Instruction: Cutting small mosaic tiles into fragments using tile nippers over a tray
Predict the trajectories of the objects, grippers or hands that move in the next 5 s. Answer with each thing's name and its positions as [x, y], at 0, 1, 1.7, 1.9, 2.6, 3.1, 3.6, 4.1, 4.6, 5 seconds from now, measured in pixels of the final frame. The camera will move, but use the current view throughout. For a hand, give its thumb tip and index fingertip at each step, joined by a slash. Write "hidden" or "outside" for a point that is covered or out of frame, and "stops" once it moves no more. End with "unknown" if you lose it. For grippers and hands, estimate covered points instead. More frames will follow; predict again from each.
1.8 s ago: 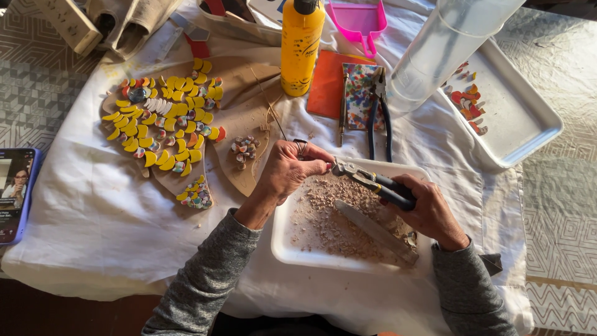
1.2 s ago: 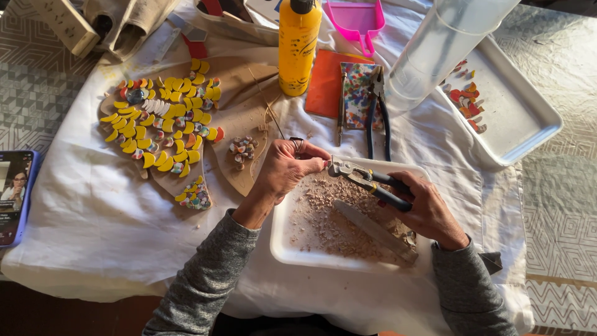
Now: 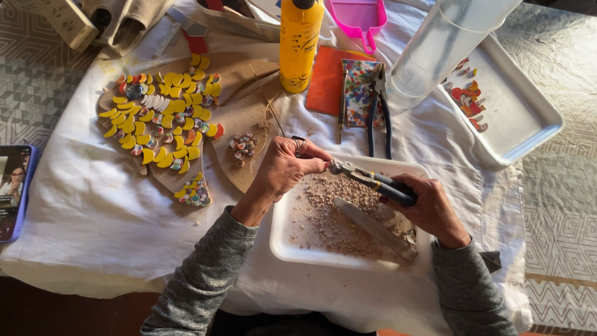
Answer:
small mosaic tile piece: [329, 164] [330, 159] [329, 164] [330, 166] [323, 154] [298, 136] [319, 154] [329, 163] [326, 167] [325, 171]
left hand: [325, 167]/[330, 156] [329, 160]/[328, 150] [324, 165]/[327, 154] [326, 166]/[329, 155] [323, 154]/[322, 144] [291, 128]/[294, 130] [319, 153]/[319, 145] [325, 165]/[327, 154] [324, 168]/[330, 158] [322, 171]/[330, 162]
right hand: [384, 205]/[386, 183] [384, 208]/[386, 177] [385, 206]/[386, 178] [386, 207]/[388, 182] [386, 201]/[391, 172] [382, 200]/[389, 170] [383, 204]/[390, 173] [382, 207]/[386, 173] [382, 207]/[383, 177] [382, 203]/[382, 182]

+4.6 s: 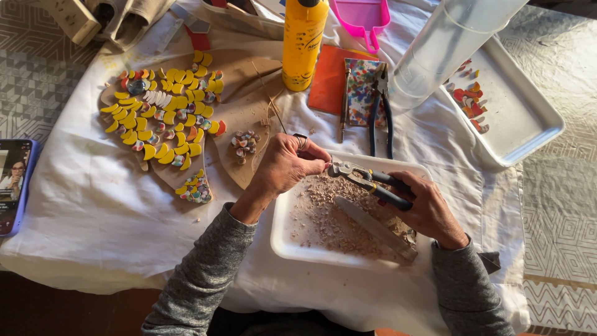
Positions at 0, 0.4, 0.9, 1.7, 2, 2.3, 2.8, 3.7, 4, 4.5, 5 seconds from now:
tile nippers with black and yellow handles: [371, 181] [370, 183] [376, 176] [378, 174] [378, 172] [390, 165] [384, 169] [381, 168] [379, 169] stops
left hand: [326, 166]/[332, 156] [324, 169]/[332, 160] [325, 156]/[327, 150] [290, 134]/[297, 125] [236, 131]/[252, 133] [247, 119]/[253, 128] [285, 121]/[280, 120] [334, 155]/[335, 143] [337, 159]/[338, 145] [331, 156]/[337, 146] [330, 156]/[335, 147]
right hand: [383, 206]/[385, 176] [384, 202]/[384, 182] [388, 204]/[389, 179] [387, 205]/[394, 173] [384, 199]/[392, 173] [391, 195]/[402, 169] [389, 199]/[400, 170] stops

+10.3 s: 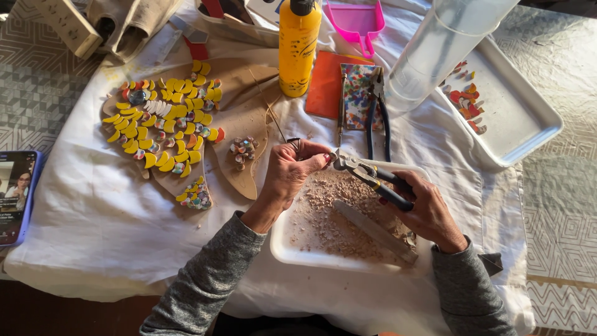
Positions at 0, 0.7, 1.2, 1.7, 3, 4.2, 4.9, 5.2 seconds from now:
tile nippers with black and yellow handles: [376, 177] [375, 178] [374, 179] [374, 180] [374, 180] [375, 179] [377, 178] [389, 169]
small mosaic tile piece: [333, 157] [329, 159] [332, 159] [331, 160] [333, 162] [332, 158] [335, 159] [341, 176]
left hand: [332, 157]/[331, 150] [327, 155]/[327, 150] [332, 159]/[332, 151] [329, 160]/[331, 153] [330, 161]/[334, 154] [329, 163]/[333, 149] [332, 163]/[334, 153] [340, 185]/[343, 173]
right hand: [381, 207]/[388, 176] [384, 206]/[390, 178] [384, 208]/[390, 176] [387, 209]/[390, 181] [386, 209]/[389, 179] [386, 209]/[390, 179] [387, 208]/[392, 177] [389, 198]/[400, 168]

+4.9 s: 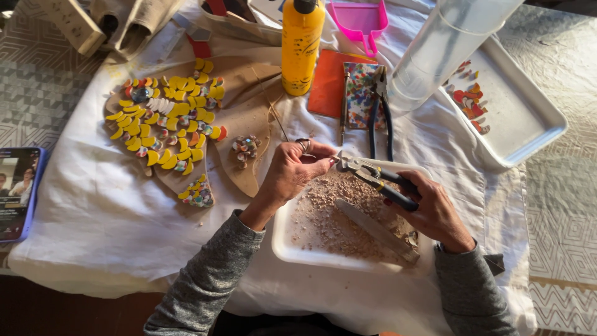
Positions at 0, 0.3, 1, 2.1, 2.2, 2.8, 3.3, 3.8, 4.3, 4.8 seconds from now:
tile nippers with black and yellow handles: [378, 178] [390, 169] [389, 167] [390, 166] [389, 167] [387, 167] [375, 174] [374, 178] stops
small mosaic tile piece: [336, 159] [342, 176] hidden hidden hidden hidden hidden hidden hidden hidden
small mosaic tile piece: hidden hidden hidden hidden [312, 122] [324, 146] [332, 152] [333, 157] stops
left hand: [333, 163]/[335, 153] [341, 185]/[344, 173] [261, 126]/[265, 123] [299, 117]/[298, 119] [312, 118]/[314, 118] [319, 153]/[323, 138] [329, 153]/[333, 145] [329, 160]/[331, 152] stops
right hand: [387, 208]/[393, 177] [390, 198]/[401, 168] [391, 197]/[403, 172] [394, 199]/[404, 170] [392, 199]/[403, 170] [394, 197]/[408, 166] [386, 202]/[396, 170] [382, 204]/[392, 173] [382, 207]/[389, 176] [384, 209]/[389, 183]

